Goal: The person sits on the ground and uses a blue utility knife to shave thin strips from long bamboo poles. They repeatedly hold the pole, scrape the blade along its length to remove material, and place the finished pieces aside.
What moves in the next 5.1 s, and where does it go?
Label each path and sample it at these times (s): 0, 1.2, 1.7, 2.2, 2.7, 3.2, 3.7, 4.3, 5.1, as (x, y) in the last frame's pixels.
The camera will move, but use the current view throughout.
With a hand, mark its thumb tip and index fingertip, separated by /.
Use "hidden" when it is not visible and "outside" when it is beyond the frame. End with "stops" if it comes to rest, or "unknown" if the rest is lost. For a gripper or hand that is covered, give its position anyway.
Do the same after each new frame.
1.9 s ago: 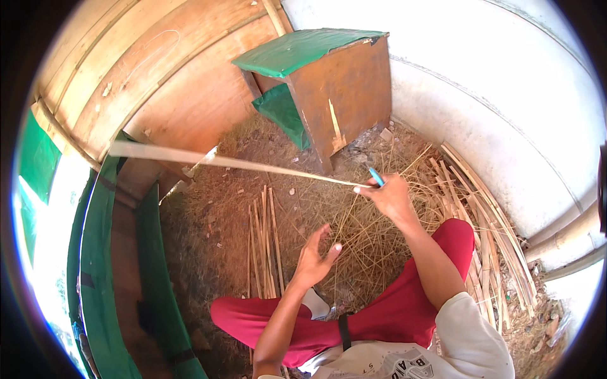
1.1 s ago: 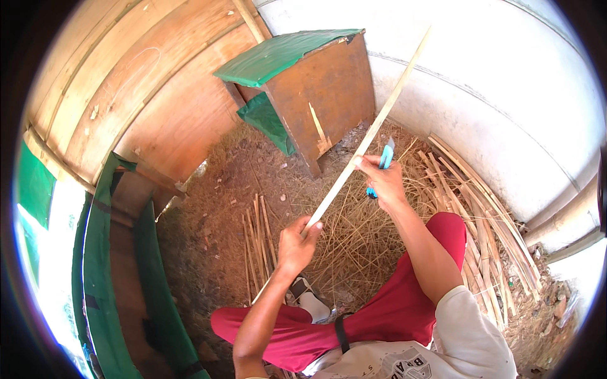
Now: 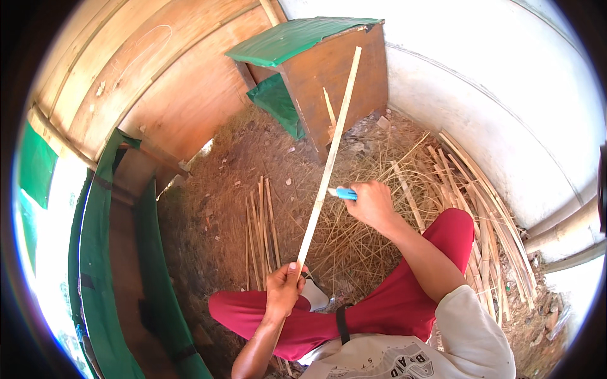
blue utility knife: (349, 194) (353, 197) (370, 185) (381, 172) (361, 169) (332, 225) (343, 210) (371, 185) (387, 179)
narrow pale bamboo strip: (322, 189) (323, 244) (331, 258) (328, 257) (292, 237) (319, 219) (326, 225) (333, 265) (223, 228)
left hand: (295, 263)/(306, 271) (308, 312)/(314, 322) (289, 362)/(289, 359) (259, 364)/(258, 357) (264, 343)/(269, 344) (298, 295)/(302, 296) (297, 306)/(298, 305) (280, 356)/(281, 355) (207, 329)/(207, 326)
right hand: (344, 192)/(353, 197) (353, 196)/(356, 199) (370, 190)/(375, 191) (382, 178)/(386, 179) (351, 174)/(357, 185) (329, 230)/(335, 220) (336, 212)/(347, 215) (366, 186)/(381, 196) (376, 184)/(382, 190)

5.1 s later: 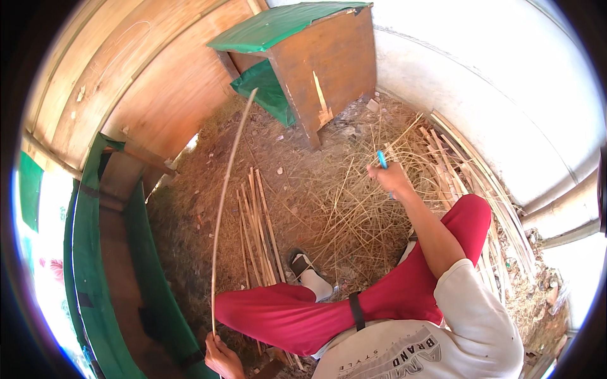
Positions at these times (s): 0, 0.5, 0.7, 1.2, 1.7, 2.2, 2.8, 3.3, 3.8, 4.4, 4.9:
blue utility knife: (383, 162) (455, 209) (490, 236) (480, 253) (425, 288) (442, 260) (462, 255) (467, 258) (470, 244) (479, 257) (479, 256)
narrow pale bamboo strip: (218, 227) (214, 289) (227, 290) (248, 278) hidden hidden hidden hidden hidden hidden hidden
left hand: (216, 337)/(214, 334) (246, 341)/(253, 345) (261, 342)/(265, 348) (257, 329)/(259, 330) (250, 323)/(249, 322) (214, 298)/(216, 296) (246, 324)/(249, 322) (256, 314)/(226, 317) (253, 323)/(226, 327) (253, 317)/(224, 321) (251, 317)/(224, 322)

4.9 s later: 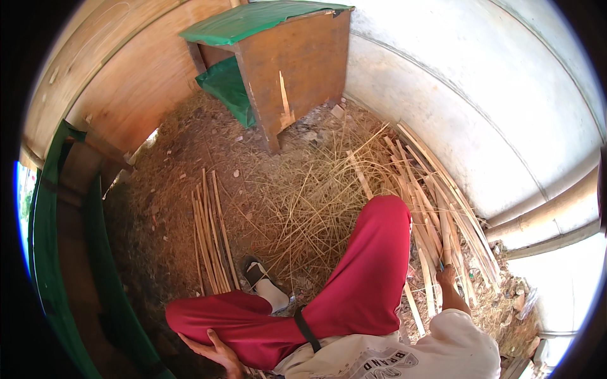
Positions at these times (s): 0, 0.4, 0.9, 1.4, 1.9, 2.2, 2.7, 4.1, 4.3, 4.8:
blue utility knife: (442, 267) (442, 266) (440, 261) (439, 262) (452, 256) (445, 261) (444, 269) (508, 273) (513, 296) (538, 296)
wide bamboo strip with gray back: hidden hidden hidden hidden (436, 239) (435, 245) (435, 251) (481, 238) (490, 254) (516, 244)
right hand: (440, 267)/(446, 268) (437, 265)/(443, 269) (429, 268)/(437, 264) (431, 265)/(438, 266) (450, 256)/(451, 257) (448, 264)/(449, 262) (439, 270)/(442, 270) (507, 277)/(510, 275) (512, 297)/(515, 297) (538, 301)/(545, 293)

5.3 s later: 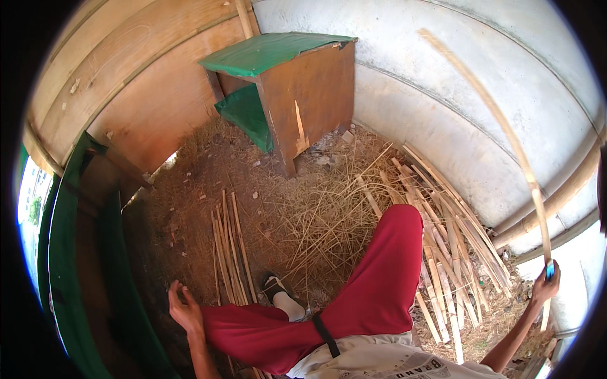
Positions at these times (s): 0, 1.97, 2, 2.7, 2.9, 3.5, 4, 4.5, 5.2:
blue utility knife: (550, 272) (360, 198) (361, 199) (364, 198) (362, 196) (364, 193) (358, 197) (357, 198) (376, 206)
wide bamboo strip with gray back: (527, 171) (292, 207) (292, 207) (297, 205) (294, 204) (295, 202) (303, 199) (306, 198) (309, 196)
left hand: (183, 289)/(176, 282) (241, 228)/(242, 230) (241, 228)/(241, 229) (249, 232)/(243, 222) (251, 234)/(242, 221) (248, 235)/(248, 223) (243, 241)/(248, 229) (244, 241)/(249, 229) (237, 241)/(237, 229)
right hand: (550, 264)/(554, 259) (340, 190)/(344, 184) (341, 190)/(345, 184) (348, 186)/(350, 181) (345, 184)/(348, 178) (347, 181)/(350, 175) (344, 181)/(347, 180) (342, 183)/(346, 181) (355, 189)/(370, 179)

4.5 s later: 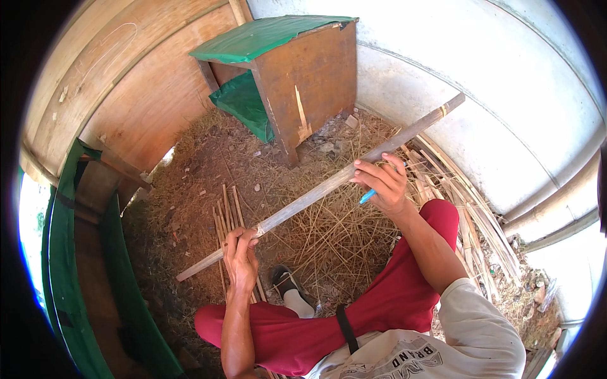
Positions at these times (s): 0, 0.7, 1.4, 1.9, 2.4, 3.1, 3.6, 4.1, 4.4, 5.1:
blue utility knife: (373, 193) (395, 203) (443, 165) (433, 157) (416, 166) (409, 167) (406, 168) (404, 165) (392, 160) (391, 159)
wide bamboo strip with gray back: (315, 194) (316, 190) (337, 193) (321, 195) (304, 212) (296, 214) (300, 212) (314, 209) (309, 197) (319, 215)
left hand: (249, 244)/(254, 232) (241, 244)/(240, 231) (231, 252)/(228, 245) (234, 253)/(229, 241) (259, 244)/(253, 229) (254, 242)/(252, 249) (255, 242)/(254, 246) (269, 245)/(256, 228) (259, 248)/(246, 241) (282, 279)/(260, 280)
right hand: (355, 177)/(360, 175) (372, 184)/(389, 173) (430, 146)/(435, 137) (428, 133)/(424, 134) (412, 137)/(403, 142) (401, 144)/(394, 145) (401, 142)/(395, 142) (400, 142)/(394, 142) (390, 136)/(382, 137) (386, 136)/(380, 141)

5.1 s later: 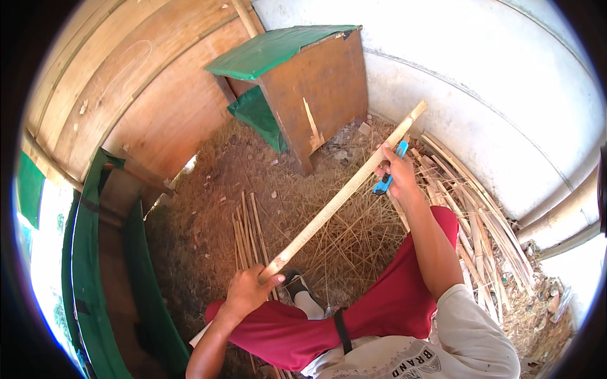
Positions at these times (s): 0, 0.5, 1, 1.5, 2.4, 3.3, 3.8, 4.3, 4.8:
blue utility knife: (392, 168) (391, 167) (336, 228) (341, 228) (352, 210) (377, 199) (345, 195) (339, 237) (342, 235)
wide bamboo strip with gray back: (318, 223) (321, 237) (313, 232) (315, 242) (314, 266) (314, 290) (296, 273) (312, 250) (313, 256)
left hand: (282, 280)/(263, 280) (292, 295)/(281, 301) (300, 262)/(310, 277) (306, 267)/(313, 282) (301, 295)/(306, 310) (263, 358)/(268, 373) (268, 341)/(272, 354) (302, 279)/(312, 294) (307, 281)/(313, 295)
right hand: (385, 145)/(380, 150) (382, 147)/(380, 153) (334, 231)/(340, 230) (340, 230)/(343, 231) (344, 213)/(348, 216) (373, 196)/(375, 198) (348, 204)/(348, 205) (341, 239)/(342, 240) (339, 237)/(344, 239)

